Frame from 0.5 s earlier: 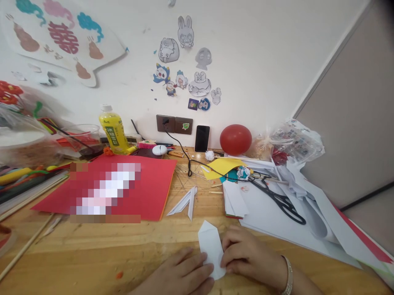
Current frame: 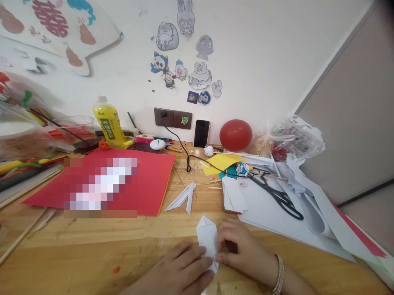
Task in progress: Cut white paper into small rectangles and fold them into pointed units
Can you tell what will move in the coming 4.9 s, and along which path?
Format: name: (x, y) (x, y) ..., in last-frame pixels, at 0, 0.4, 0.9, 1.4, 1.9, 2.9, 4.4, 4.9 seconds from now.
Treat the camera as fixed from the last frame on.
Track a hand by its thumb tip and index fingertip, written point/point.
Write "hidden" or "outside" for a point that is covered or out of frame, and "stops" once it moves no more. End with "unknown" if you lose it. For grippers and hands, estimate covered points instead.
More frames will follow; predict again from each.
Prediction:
white paper being folded: (208, 242) (207, 240) (207, 239) (206, 238) (207, 239) (206, 238) (206, 248) (214, 260)
left hand: (204, 287)/(217, 271) (205, 293)/(217, 272) outside/(217, 270) outside/(218, 268) outside/(220, 269) outside/(216, 269) (188, 259)/(200, 249) unknown
right hand: (210, 261)/(219, 254) (215, 256)/(220, 255) (215, 252)/(220, 254) (218, 251)/(218, 253) (217, 240)/(221, 243) (216, 249)/(219, 251) (214, 254)/(208, 250) (214, 243)/(215, 245)

